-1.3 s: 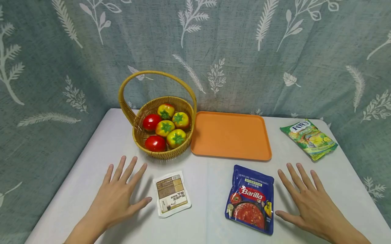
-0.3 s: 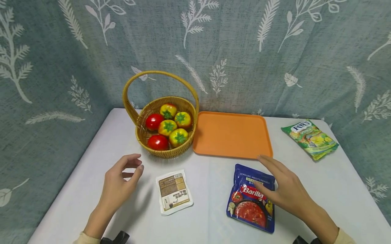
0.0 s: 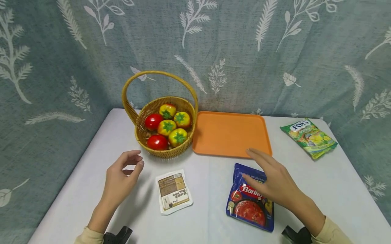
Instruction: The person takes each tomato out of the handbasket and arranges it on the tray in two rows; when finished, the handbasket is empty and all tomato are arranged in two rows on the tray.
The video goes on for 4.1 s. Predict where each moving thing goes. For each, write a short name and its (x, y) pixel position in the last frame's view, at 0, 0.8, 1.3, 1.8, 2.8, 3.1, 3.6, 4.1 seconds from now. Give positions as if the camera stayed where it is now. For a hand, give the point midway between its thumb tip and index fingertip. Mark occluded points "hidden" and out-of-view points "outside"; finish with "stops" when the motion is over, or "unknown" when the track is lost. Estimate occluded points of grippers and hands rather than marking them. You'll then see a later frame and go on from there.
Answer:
left hand: (137, 157) (130, 146) (129, 142) (127, 136) (129, 134) (132, 134) stops
right hand: (239, 164) (207, 150) (195, 143) (185, 138) (170, 133) (169, 132) (167, 136) (167, 141)

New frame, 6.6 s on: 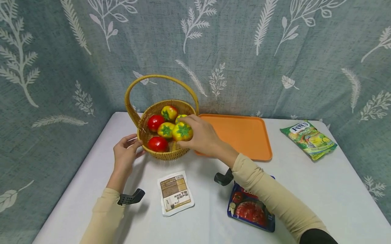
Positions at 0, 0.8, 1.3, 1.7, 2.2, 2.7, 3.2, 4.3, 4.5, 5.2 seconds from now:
yellow-red tomato with green stem: (182, 132) (197, 126) (203, 125) (207, 124) (208, 122) stops
right hand: (174, 131) (189, 125) (195, 125) (199, 123) (201, 120) stops

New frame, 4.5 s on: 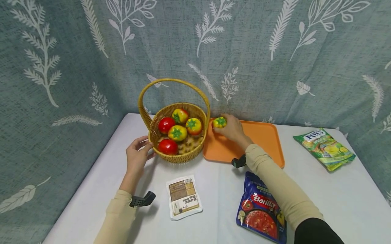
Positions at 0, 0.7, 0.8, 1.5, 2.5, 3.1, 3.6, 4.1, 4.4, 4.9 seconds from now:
right hand: (212, 121) (212, 123) (212, 123) (212, 123) (205, 126) (196, 132) (186, 135) (177, 137) (174, 138) (170, 141)

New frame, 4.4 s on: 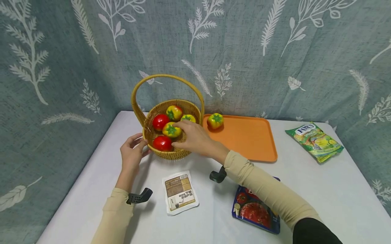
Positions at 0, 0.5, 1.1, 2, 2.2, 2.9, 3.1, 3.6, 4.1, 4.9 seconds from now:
red tomato: (162, 144) (162, 144) (162, 144) (161, 142) (161, 141) (162, 140) (162, 140) (167, 139) (173, 134) (177, 136)
right hand: (168, 135) (165, 138) (162, 139) (156, 141) (156, 141) (158, 140) (158, 139) (161, 138) (167, 134) (172, 137)

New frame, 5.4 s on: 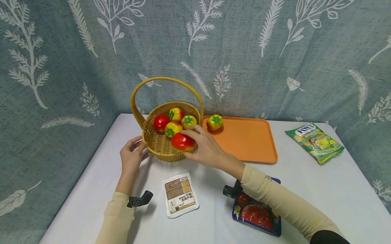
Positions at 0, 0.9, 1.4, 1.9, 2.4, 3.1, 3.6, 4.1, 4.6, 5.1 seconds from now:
red tomato: (183, 142) (198, 145) (208, 145) (219, 139) (227, 136) (233, 131) (237, 129) (239, 125) (239, 122) (239, 121)
right hand: (178, 143) (193, 146) (204, 146) (214, 140) (221, 138) (227, 133) (232, 130) (234, 126) (233, 122) (233, 121)

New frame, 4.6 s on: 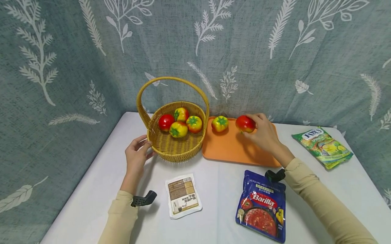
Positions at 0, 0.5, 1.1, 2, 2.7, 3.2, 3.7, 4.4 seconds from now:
right hand: (239, 124) (238, 123) (236, 124) (238, 125) (240, 125) (231, 126) (227, 128) (217, 129)

